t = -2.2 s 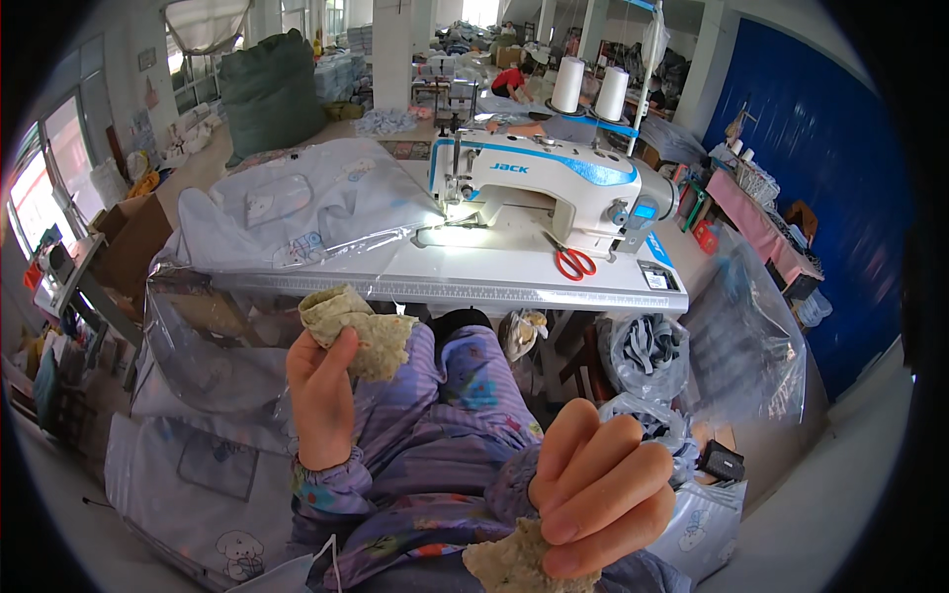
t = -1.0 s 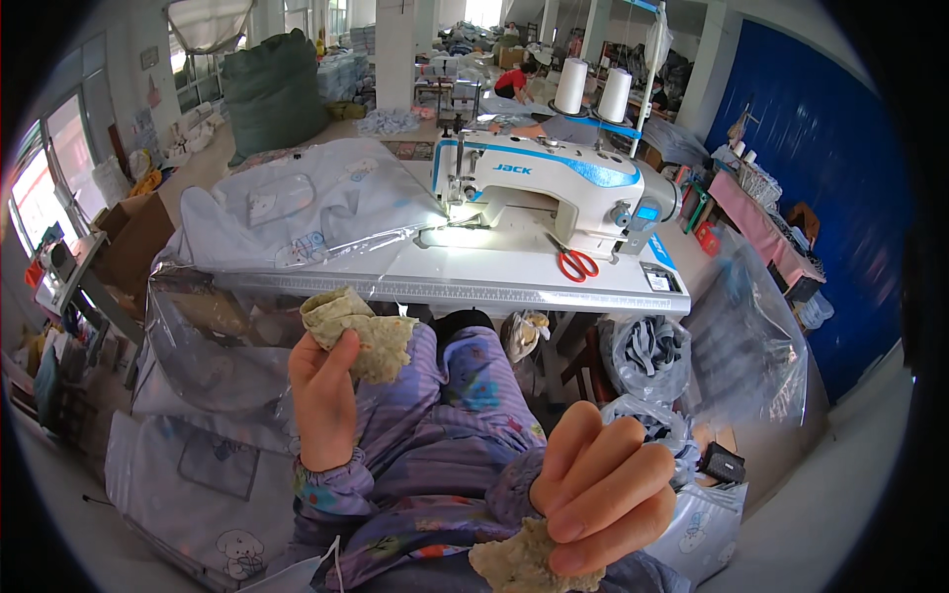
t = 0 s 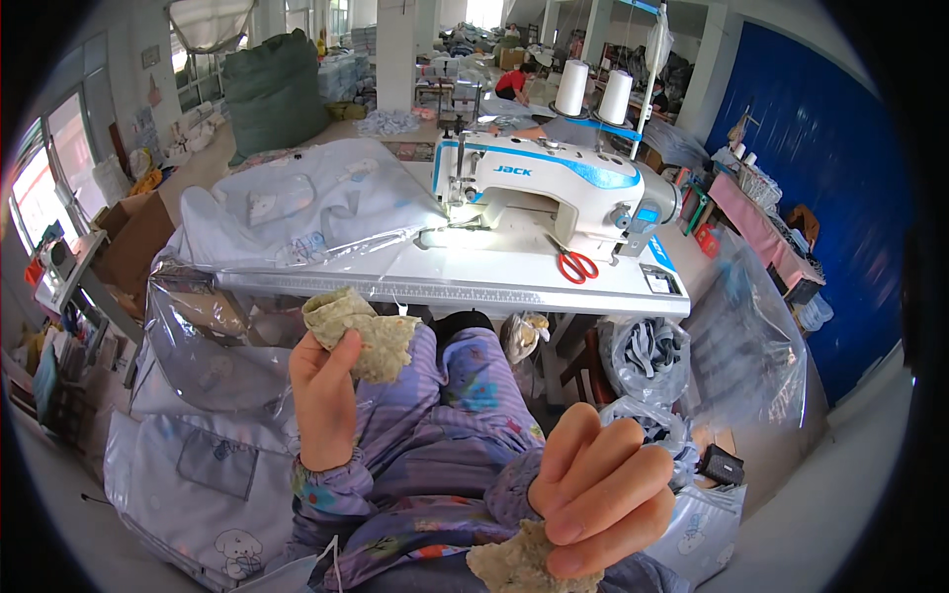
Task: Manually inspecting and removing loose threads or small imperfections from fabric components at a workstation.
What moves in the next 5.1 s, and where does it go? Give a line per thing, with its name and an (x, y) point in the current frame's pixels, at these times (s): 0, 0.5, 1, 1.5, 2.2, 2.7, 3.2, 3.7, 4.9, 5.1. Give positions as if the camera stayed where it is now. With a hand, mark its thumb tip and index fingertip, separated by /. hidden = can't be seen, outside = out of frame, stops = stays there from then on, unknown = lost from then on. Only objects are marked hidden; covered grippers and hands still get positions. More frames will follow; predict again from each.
torn piece of flatbread: (528, 563) (532, 560) (532, 565) (548, 573) (571, 584) (578, 585) (584, 586) (589, 587) hidden hidden
right hand: (533, 571)/(552, 565) (540, 557)/(550, 554) (541, 570)/(555, 560) outside outside outside outside (585, 579)/(593, 567) (553, 550)/(572, 541) (462, 350)/(469, 316)

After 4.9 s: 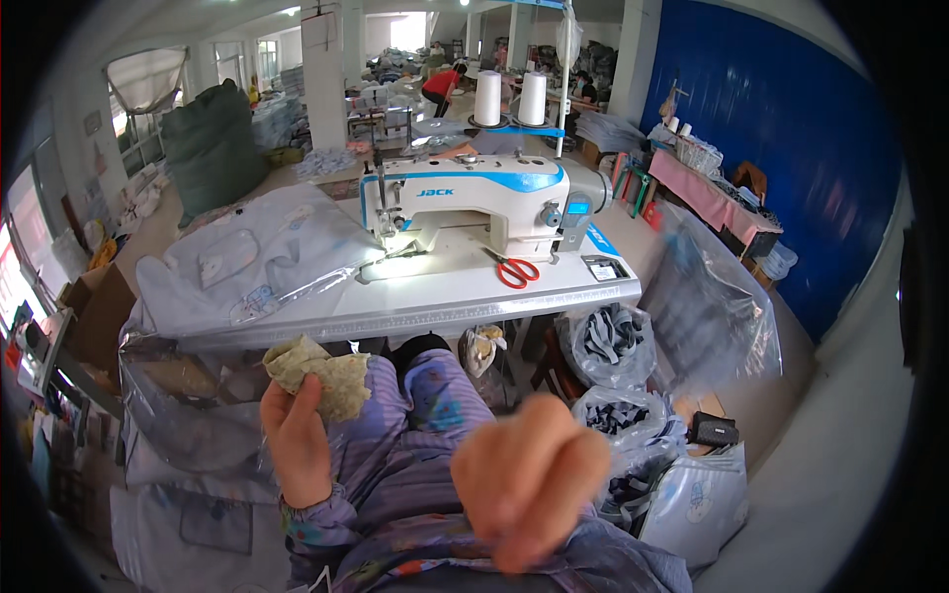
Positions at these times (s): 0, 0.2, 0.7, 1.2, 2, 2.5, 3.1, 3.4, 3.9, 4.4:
rolled greenish flatbread: (319, 375) (308, 364) (336, 353) (345, 352) (341, 354) (341, 352) (331, 351) (310, 347) stops
torn piece of flatbread: hidden hidden hidden hidden hidden hidden hidden (377, 398) (426, 406) (449, 527)
left hand: (306, 379)/(305, 353) (301, 366)/(299, 339) (329, 361)/(328, 339) (326, 363)/(336, 336) (345, 369)/(339, 358) (345, 370)/(342, 360) (331, 362)/(334, 351) (301, 349)/(308, 337) (289, 353)/(297, 335) (293, 354)/(308, 338)
right hand: (489, 546)/(506, 536) (392, 374)/(392, 342) (356, 372)/(353, 348) (371, 368)/(361, 337) (380, 375)/(371, 356) (368, 382)/(369, 360) (368, 389)/(368, 377) (384, 402)/(381, 390) (428, 414)/(435, 389) (465, 542)/(468, 526)

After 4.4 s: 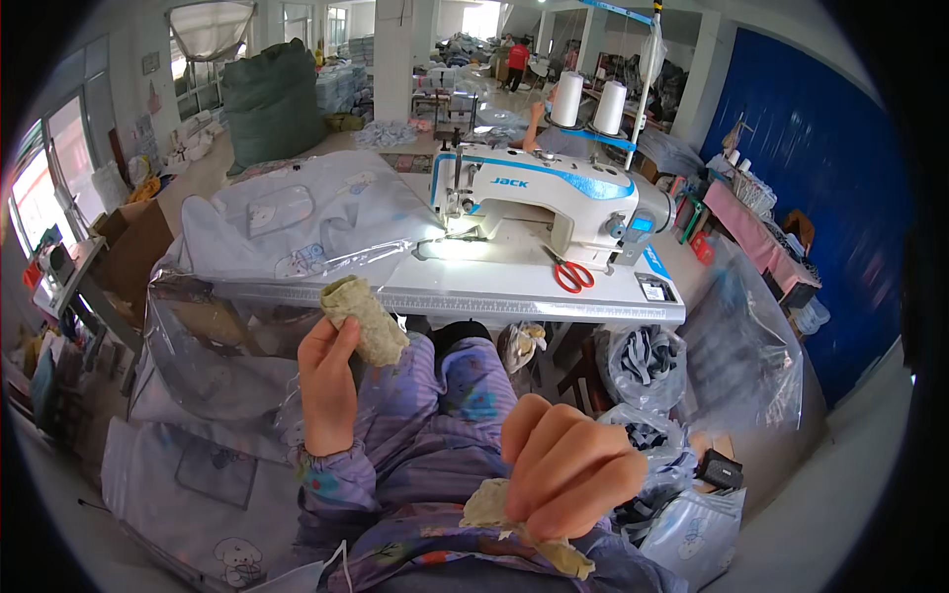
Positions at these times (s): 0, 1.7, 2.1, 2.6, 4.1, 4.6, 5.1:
rolled greenish flatbread: (365, 320) (372, 321) (372, 321) (374, 323) (378, 325) (387, 330) (388, 328)
torn piece of flatbread: (519, 526) (482, 540) (485, 550) (482, 557) (439, 330) (422, 324) (417, 319)
left hand: (349, 318)/(366, 305) (361, 321)/(376, 307) (359, 323)/(375, 310) (361, 322)/(379, 310) (370, 329)/(379, 306) (385, 338)/(394, 310) (388, 338)/(398, 313)
right hand: (536, 543)/(537, 526) outside/(512, 587) (533, 589)/(532, 577) outside/(530, 583) (450, 340)/(451, 320) (430, 330)/(439, 319) (416, 338)/(431, 314)

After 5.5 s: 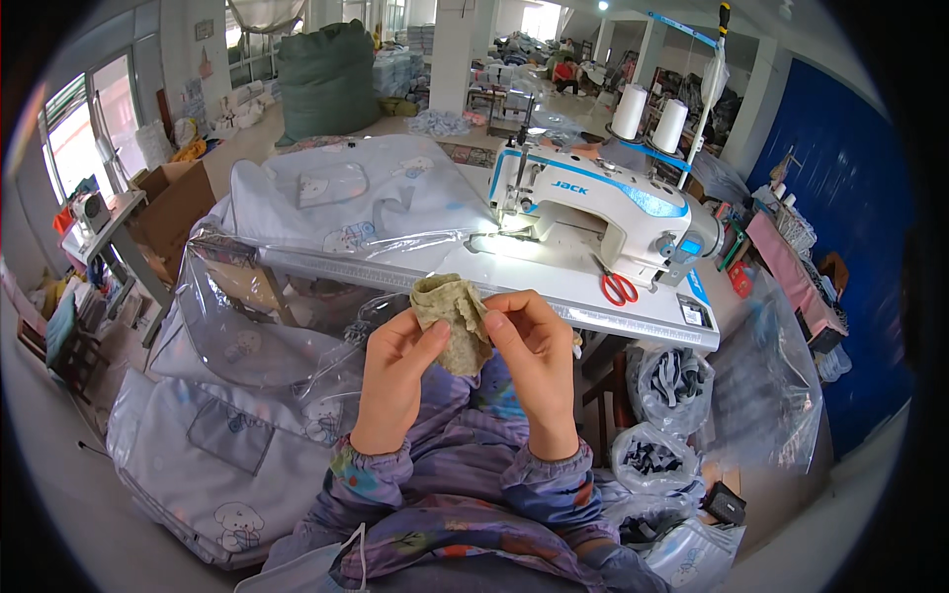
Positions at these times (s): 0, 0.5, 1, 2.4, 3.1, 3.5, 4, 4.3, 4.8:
rolled greenish flatbread: (448, 319) (447, 318) (449, 315) (455, 319) (468, 330) (481, 331) (487, 334) (483, 334) (476, 334)
torn piece of flatbread: (474, 310) (484, 315) (487, 320) hidden (644, 431) (711, 559) (739, 556) outside hidden
left hand: (445, 328)/(454, 303) (444, 326)/(455, 302) (452, 333)/(455, 303) (454, 330)/(457, 314) (461, 327)/(470, 311) (474, 332)/(483, 324) (478, 333)/(488, 325) (477, 336)/(487, 329) (468, 335)/(480, 323)
right hand: (484, 320)/(487, 310) (479, 328)/(492, 304) (479, 320)/(487, 312) (485, 336)/(489, 310) (653, 432)/(666, 419) (716, 560)/(720, 549) (745, 554)/(757, 535) (725, 592)/(732, 587) outside

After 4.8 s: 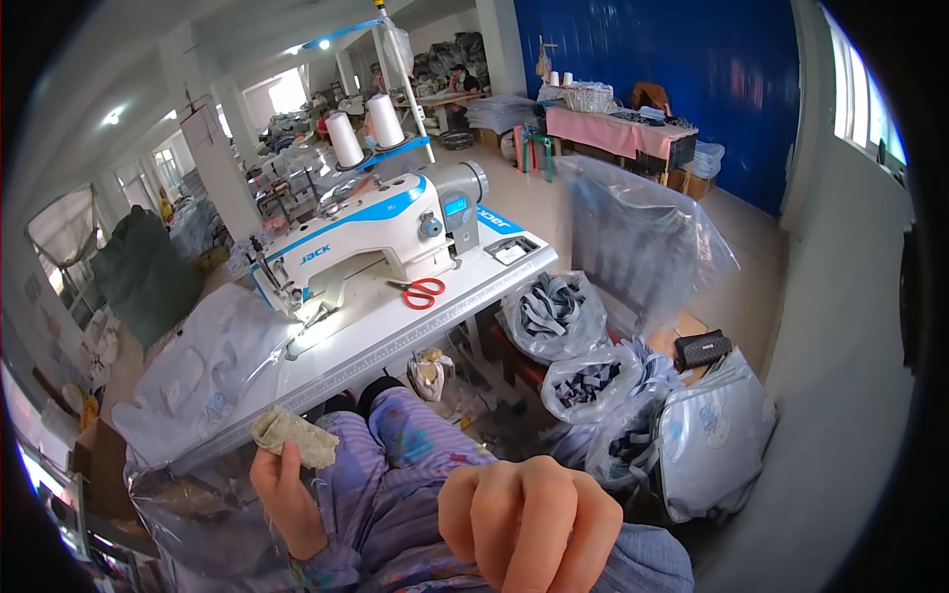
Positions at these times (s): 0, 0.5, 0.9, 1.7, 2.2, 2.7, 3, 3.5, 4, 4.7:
torn piece of flatbread: hidden hidden hidden (414, 580) outside outside outside hidden hidden (391, 592)
left hand: (288, 441)/(293, 425) (284, 449)/(286, 431) (289, 448)/(291, 430) (292, 449)/(295, 434) (295, 448)/(299, 430) (303, 449)/(303, 430) (308, 448)/(307, 429) stops
right hand: outside outside outside (409, 574)/(404, 557) outside outside outside outside outside (389, 584)/(382, 576)

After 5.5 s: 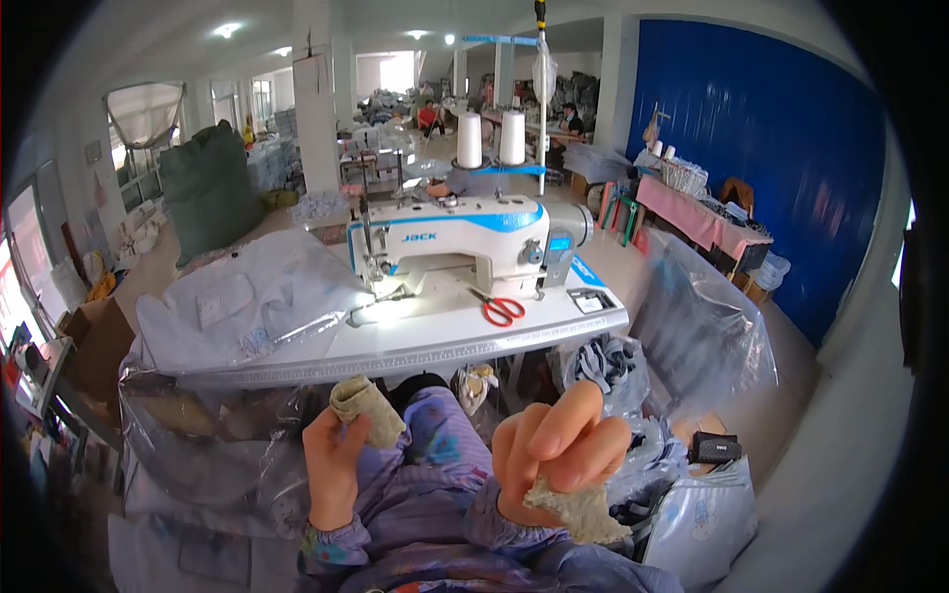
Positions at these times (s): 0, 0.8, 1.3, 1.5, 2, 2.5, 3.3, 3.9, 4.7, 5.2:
rolled greenish flatbread: (368, 411) (366, 409) (365, 411) (366, 409) (362, 411) (361, 410) (365, 410) (358, 412) (348, 396) (359, 399)
torn piece of flatbread: (577, 511) (534, 538) (697, 393) (711, 468) outside (508, 499) hidden hidden hidden hidden
left hand: (366, 419)/(368, 404) (364, 417)/(367, 398) (364, 417)/(365, 399) (366, 418)/(367, 400) (358, 421)/(362, 406) (361, 421)/(362, 402) (367, 421)/(370, 401) (348, 413)/(361, 401) (346, 417)/(347, 390) (343, 420)/(353, 392)
right hand: (560, 500)/(557, 471) (494, 513)/(506, 509) (684, 396)/(662, 396) (700, 450)/(674, 444) (492, 592)/(491, 592) (491, 541)/(499, 524) outside (534, 542)/(525, 533) (360, 413)/(358, 381) (369, 415)/(360, 383)

